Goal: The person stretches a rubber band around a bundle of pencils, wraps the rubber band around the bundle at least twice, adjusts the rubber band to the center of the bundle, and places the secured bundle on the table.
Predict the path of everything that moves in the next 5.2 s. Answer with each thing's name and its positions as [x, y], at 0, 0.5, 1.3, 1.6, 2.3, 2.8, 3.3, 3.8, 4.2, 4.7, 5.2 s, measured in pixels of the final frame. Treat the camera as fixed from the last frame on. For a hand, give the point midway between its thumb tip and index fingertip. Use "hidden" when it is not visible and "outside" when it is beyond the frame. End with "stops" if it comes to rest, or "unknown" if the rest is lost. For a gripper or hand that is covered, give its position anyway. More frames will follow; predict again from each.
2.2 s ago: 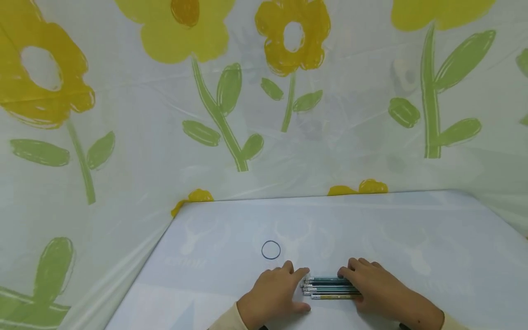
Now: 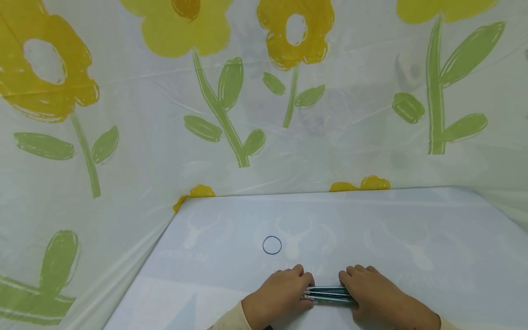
bundle of teal and dark pencils: [342, 294] [341, 294] [342, 295] [341, 295] [343, 286] [340, 282] [338, 286] [339, 291] [341, 295] [340, 293] [344, 281]
left hand: [311, 299] [312, 300] [313, 299] [313, 299] [324, 285] [306, 244] [298, 244] [301, 249] [303, 255] [308, 253] [289, 243]
right hand: [349, 302] [350, 305] [350, 305] [349, 304] [349, 294] [346, 293] [343, 297] [340, 300] [334, 305] [337, 302] [345, 292]

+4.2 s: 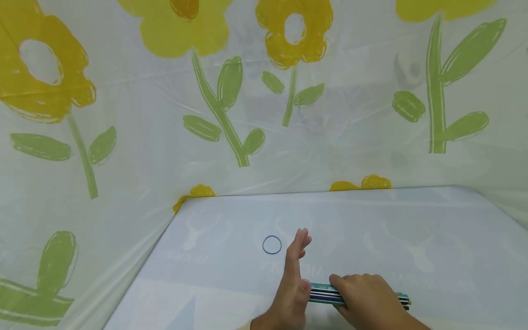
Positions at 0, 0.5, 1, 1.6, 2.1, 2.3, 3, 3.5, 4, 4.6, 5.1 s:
bundle of teal and dark pencils: [340, 295] [340, 293] [343, 281] [343, 281] [343, 281] [343, 281] [343, 281] [342, 278] [339, 269] [339, 269] [342, 264]
blue rubber band: [271, 245] [271, 245] [271, 245] [271, 245] [273, 249] [276, 255] [280, 254] [300, 259] [299, 251] [309, 256] [315, 256]
left hand: [301, 255] [307, 253] [288, 242] [269, 257] [266, 263] [266, 264] [271, 261] [291, 262] [293, 254] [301, 257] [308, 264]
right hand: [334, 305] [336, 303] [345, 292] [346, 292] [346, 292] [345, 292] [345, 292] [343, 289] [341, 280] [341, 280] [343, 274]

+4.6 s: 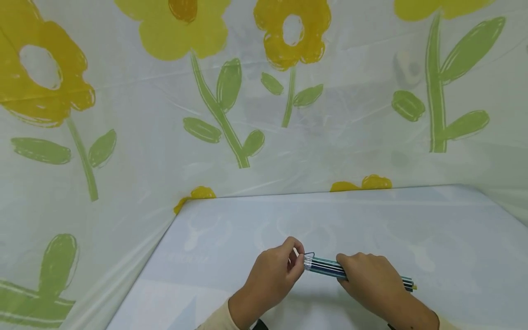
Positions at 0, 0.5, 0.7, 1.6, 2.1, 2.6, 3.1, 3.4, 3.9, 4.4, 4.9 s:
bundle of teal and dark pencils: [340, 270] [343, 265] [343, 265] [342, 269] [345, 262] [349, 259] [352, 252] [353, 250] [352, 250] [352, 251] [353, 247]
blue rubber band: [309, 257] [314, 257] [315, 255] [313, 256] [322, 261] [324, 261] [328, 258] [327, 255] [328, 255] [329, 255] [324, 250]
left hand: [301, 258] [308, 265] [310, 265] [305, 261] [313, 275] [321, 282] [323, 285] [322, 282] [326, 287] [329, 285] [318, 268]
right hand: [342, 281] [343, 275] [344, 275] [343, 278] [349, 272] [350, 269] [353, 263] [353, 261] [353, 260] [352, 261] [352, 256]

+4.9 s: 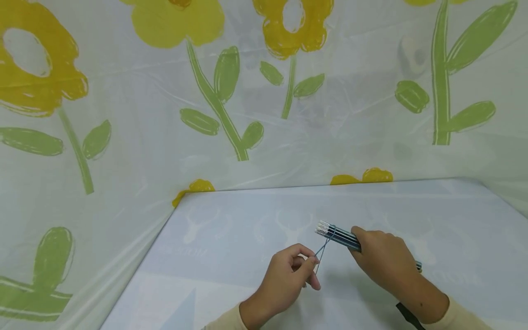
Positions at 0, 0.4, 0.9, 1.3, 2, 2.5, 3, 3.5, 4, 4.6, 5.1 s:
bundle of teal and dark pencils: [353, 241] [346, 254] [338, 268] [338, 267] [339, 266] [341, 258] [342, 260] [343, 260] stops
blue rubber band: [323, 245] [313, 254] [308, 264] [309, 263] [311, 261] [313, 251] [314, 254] [317, 256] [319, 257] stops
left hand: [318, 262] [309, 250] [307, 253] [304, 255] [309, 258] [310, 250] [312, 256] [319, 258] [323, 257] [321, 259] [325, 263]
right hand: [353, 251] [344, 260] [336, 276] [341, 276] [343, 274] [343, 267] [342, 269] [344, 269] stops

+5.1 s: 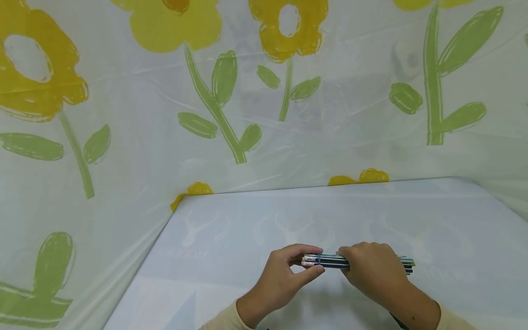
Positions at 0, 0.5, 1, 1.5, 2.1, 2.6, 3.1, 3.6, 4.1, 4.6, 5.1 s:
bundle of teal and dark pencils: [342, 262] [342, 265] [339, 267] [339, 266] [342, 261] [340, 264] [339, 267] [337, 270] [336, 271] [336, 273] [337, 268]
blue rubber band: [318, 259] [320, 263] [320, 266] [322, 266] [324, 260] [324, 263] [324, 266] [325, 269] [323, 271] [325, 273] [327, 266]
left hand: [324, 262] [327, 265] [330, 269] [329, 267] [320, 262] [323, 265] [327, 269] [330, 271] [332, 274] [334, 275] [323, 269]
right hand: [345, 269] [345, 271] [342, 274] [340, 273] [344, 269] [344, 272] [342, 275] [342, 277] [341, 278] [338, 279] [342, 275]

